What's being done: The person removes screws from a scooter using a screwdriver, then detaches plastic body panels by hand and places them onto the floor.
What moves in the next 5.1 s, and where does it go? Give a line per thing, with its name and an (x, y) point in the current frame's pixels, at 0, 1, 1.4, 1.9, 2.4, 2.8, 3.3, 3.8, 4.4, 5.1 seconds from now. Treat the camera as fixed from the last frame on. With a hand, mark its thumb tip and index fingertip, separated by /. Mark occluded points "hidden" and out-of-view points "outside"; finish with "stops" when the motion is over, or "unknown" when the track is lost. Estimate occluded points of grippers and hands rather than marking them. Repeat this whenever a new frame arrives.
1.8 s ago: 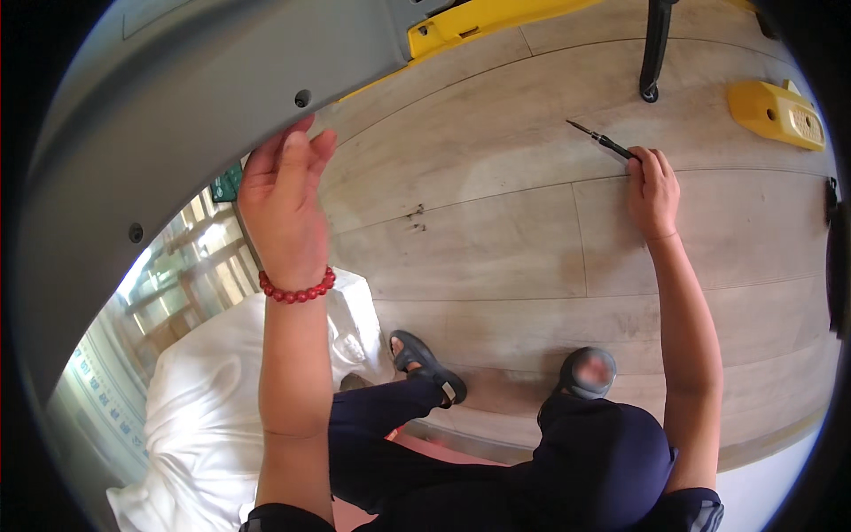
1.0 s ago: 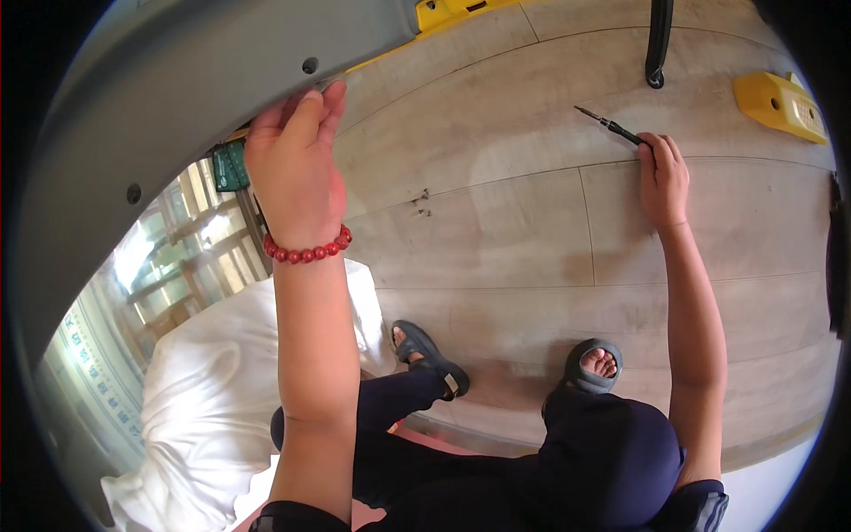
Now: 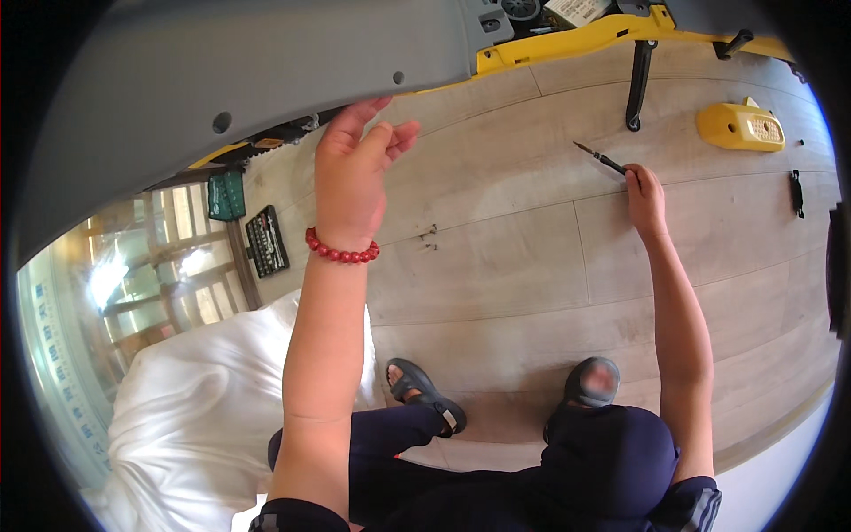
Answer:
black-handled screwdriver: (612, 164) (600, 138) (542, 52) (495, 46) (488, 53) (491, 55) (500, 52) hidden hidden (508, 63)
left hand: (384, 122)/(387, 93) (374, 113)/(380, 93) (374, 112)/(382, 96) (357, 107)/(369, 88) (358, 106)/(366, 87) (359, 108)/(367, 90) (356, 107)/(365, 89) stops
right hand: (630, 172)/(627, 167) (634, 143)/(632, 128) (599, 56)/(584, 40) (524, 36)/(526, 37) (522, 46)/(521, 48) (518, 53)/(524, 53) (524, 56)/(534, 51) unknown

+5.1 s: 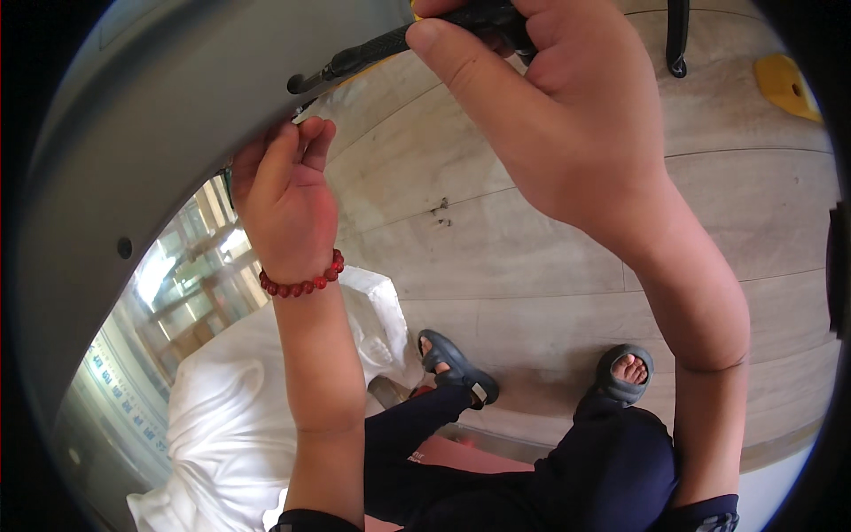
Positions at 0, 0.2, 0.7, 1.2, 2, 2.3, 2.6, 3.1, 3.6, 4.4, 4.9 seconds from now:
black-handled screwdriver: (396, 40) (393, 41) (391, 41) (398, 39) (385, 67) (383, 72) (389, 73) (421, 51) (408, 41) stops
right hand: (434, 31)/(451, 11) (432, 22)/outside (430, 24)/(451, 6) (438, 28)/(455, 7) (459, 56)/(442, 45) (482, 83)/(456, 68) (479, 81)/(457, 67) (487, 62)/(477, 49) (487, 43)/(469, 21) (472, 43)/(460, 26) (480, 46)/(466, 27)

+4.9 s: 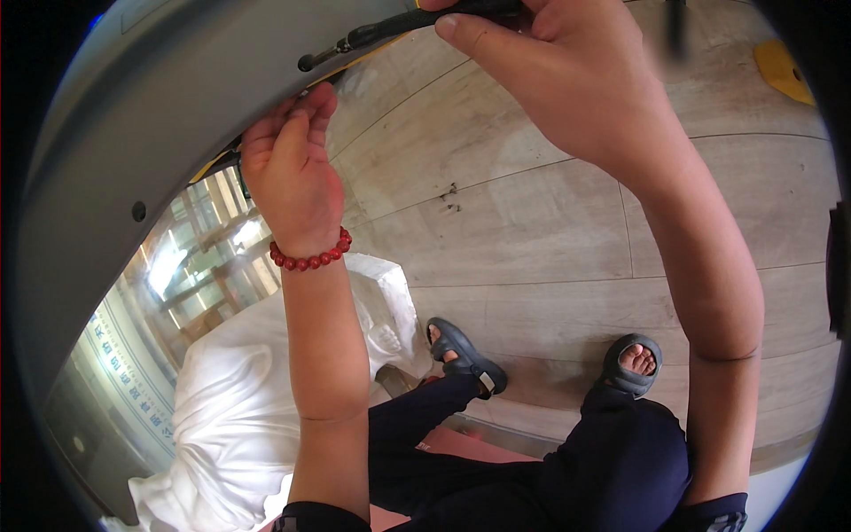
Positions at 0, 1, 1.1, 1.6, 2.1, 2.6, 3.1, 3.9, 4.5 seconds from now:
black-handled screwdriver: (407, 21) (358, 26) (359, 29) (335, 24) (386, 12) (478, 76) (522, 91) (341, 91) (359, 43)
long grey plastic body panel: (187, 84) (187, 84) (187, 84) (187, 84) (187, 84) (182, 87) (181, 106) (164, 171) hidden
left hand: (294, 113)/(289, 79) (287, 110)/(286, 80) (290, 109)/(288, 81) (292, 107)/(288, 79) (290, 95)/(288, 73) (289, 93)/(289, 76) (279, 102)/(293, 79) (285, 99)/(308, 81) (277, 123)/(279, 84)
right hand: (470, 21)/(457, 6) outside outside outside outside (525, 37)/(483, 55) (490, 143)/(464, 147) (335, 61)/(321, 33) (362, 50)/outside

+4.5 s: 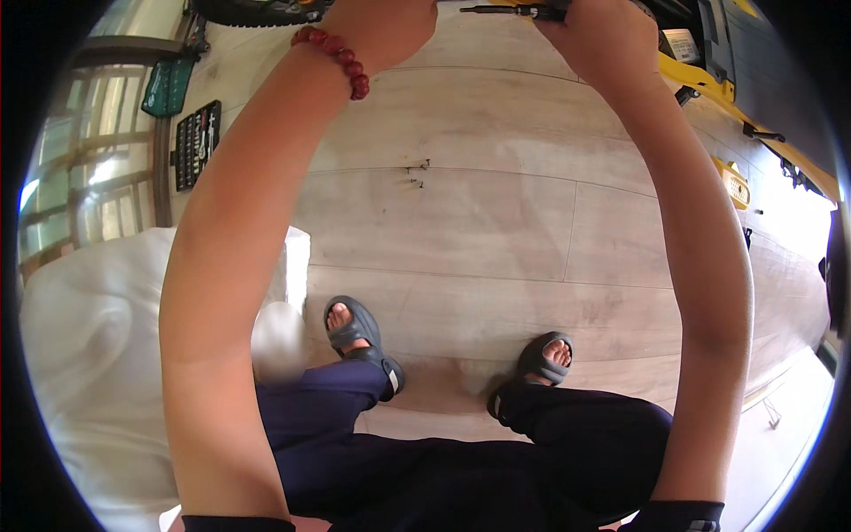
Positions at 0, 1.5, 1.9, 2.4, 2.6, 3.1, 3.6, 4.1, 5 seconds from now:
black-handled screwdriver: (548, 12) (572, 94) (569, 93) (521, 78) (490, 57) (362, 2) hidden hidden hidden
left hand: outside (500, 12)/outside (502, 13)/outside (480, 32)/(497, 40) (470, 74)/(484, 65) (355, 39)/(369, 21) outside outside outside
right hand: (546, 17)/outside (556, 100)/(544, 97) (552, 106)/(538, 106) (508, 90)/(484, 89) (474, 92)/(457, 88) (496, 119)/(496, 113) (516, 165)/(519, 164) outside outside

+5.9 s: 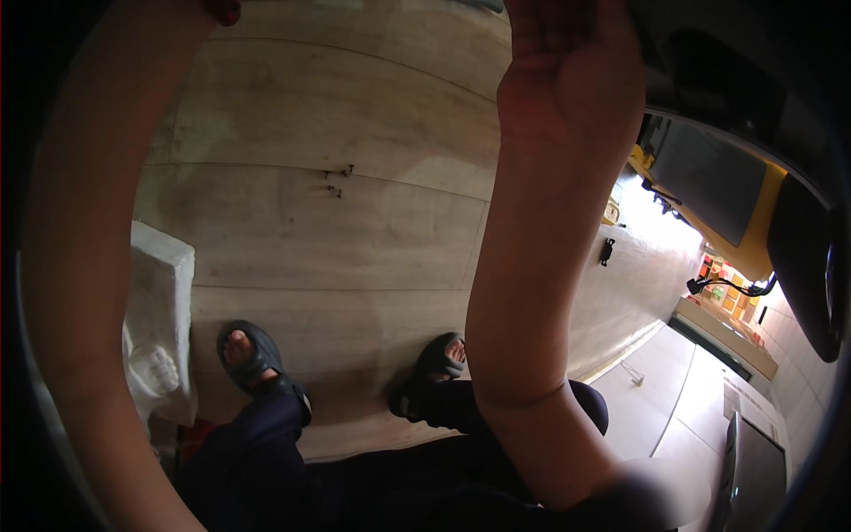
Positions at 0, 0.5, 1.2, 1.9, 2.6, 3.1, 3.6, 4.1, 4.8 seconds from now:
right hand: outside outside outside (589, 9)/outside outside outside outside outside outside

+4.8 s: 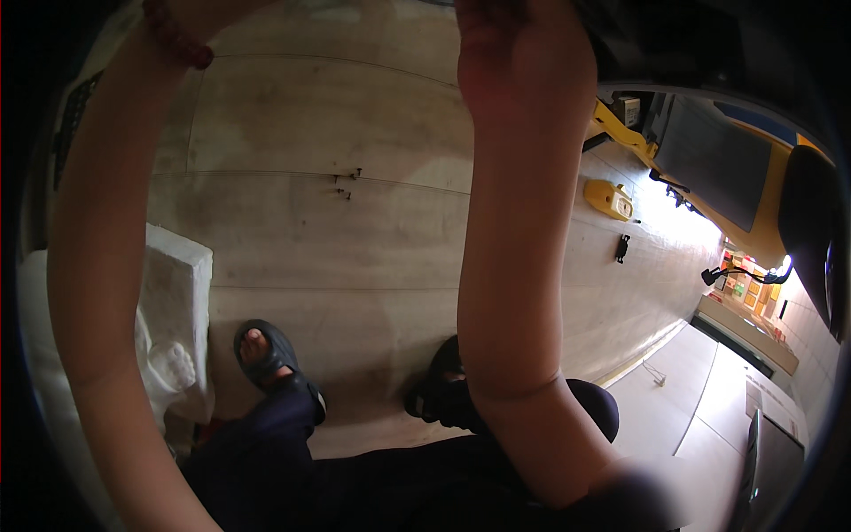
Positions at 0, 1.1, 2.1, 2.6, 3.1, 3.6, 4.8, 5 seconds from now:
left hand: outside outside outside outside outside outside (585, 14)/(578, 6) (586, 16)/(580, 6)
right hand: outside outside outside outside outside outside (472, 137)/(466, 153) (470, 134)/(465, 151)

